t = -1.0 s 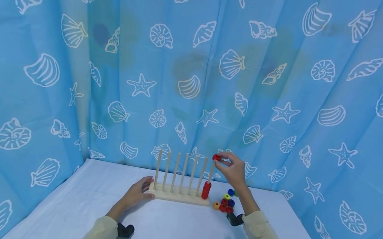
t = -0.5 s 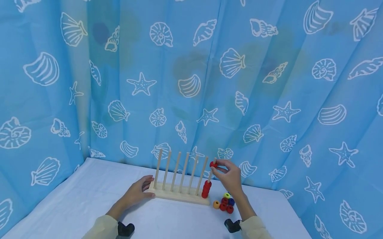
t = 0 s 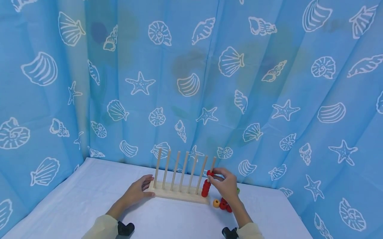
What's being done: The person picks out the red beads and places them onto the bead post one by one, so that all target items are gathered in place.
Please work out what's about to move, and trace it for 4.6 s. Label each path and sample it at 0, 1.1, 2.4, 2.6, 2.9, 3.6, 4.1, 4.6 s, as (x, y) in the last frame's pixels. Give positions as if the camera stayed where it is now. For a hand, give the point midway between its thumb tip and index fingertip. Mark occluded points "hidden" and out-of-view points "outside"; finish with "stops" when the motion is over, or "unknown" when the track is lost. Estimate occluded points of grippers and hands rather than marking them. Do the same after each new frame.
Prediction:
red bead: (224, 200) (224, 200) (224, 200) (224, 200) (224, 200) (224, 198) (225, 192) (227, 184)
right hand: (211, 171) (210, 176) (224, 189) (225, 192) (225, 194) (224, 195) (224, 188) (226, 181)

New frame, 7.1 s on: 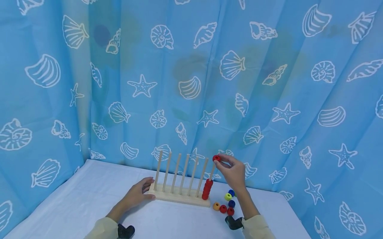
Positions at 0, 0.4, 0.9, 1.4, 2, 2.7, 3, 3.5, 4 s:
red bead: (216, 158) (215, 162) (212, 171) (212, 175) stops
right hand: (218, 156) (217, 160) (214, 168) (214, 172) (213, 174) (213, 175) (219, 177) (230, 190) (231, 200)

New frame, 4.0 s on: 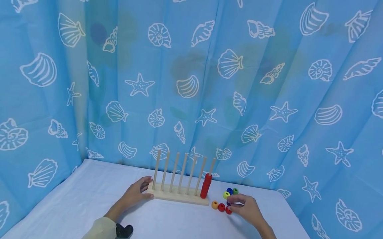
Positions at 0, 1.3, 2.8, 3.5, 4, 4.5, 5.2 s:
red bead: (229, 210) (229, 209) (228, 173) (223, 162) (217, 157) (216, 156) (212, 166)
right hand: (229, 199) (229, 205) (228, 171) (223, 160) (218, 156) (217, 155) (214, 163)

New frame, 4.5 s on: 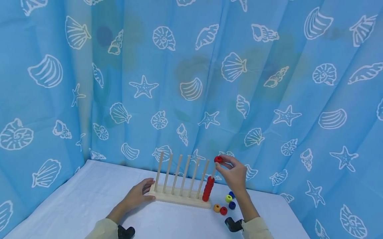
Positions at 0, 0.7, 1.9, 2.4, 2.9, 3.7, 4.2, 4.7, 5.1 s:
red bead: (218, 159) (215, 168) (213, 176) stops
right hand: (220, 158) (217, 166) (215, 174) (218, 175) (226, 189) (225, 202) (224, 205) stops

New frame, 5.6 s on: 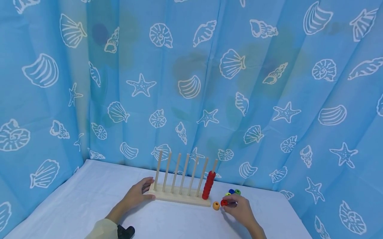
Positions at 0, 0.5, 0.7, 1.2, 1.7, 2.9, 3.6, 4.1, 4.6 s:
red bead: (224, 202) (227, 189) (228, 183) (228, 174) (224, 165) (215, 160) (213, 169) (213, 170) hidden
right hand: (224, 199) (227, 186) (227, 181) (228, 171) (225, 163) (217, 158) (215, 167) (215, 167) unknown

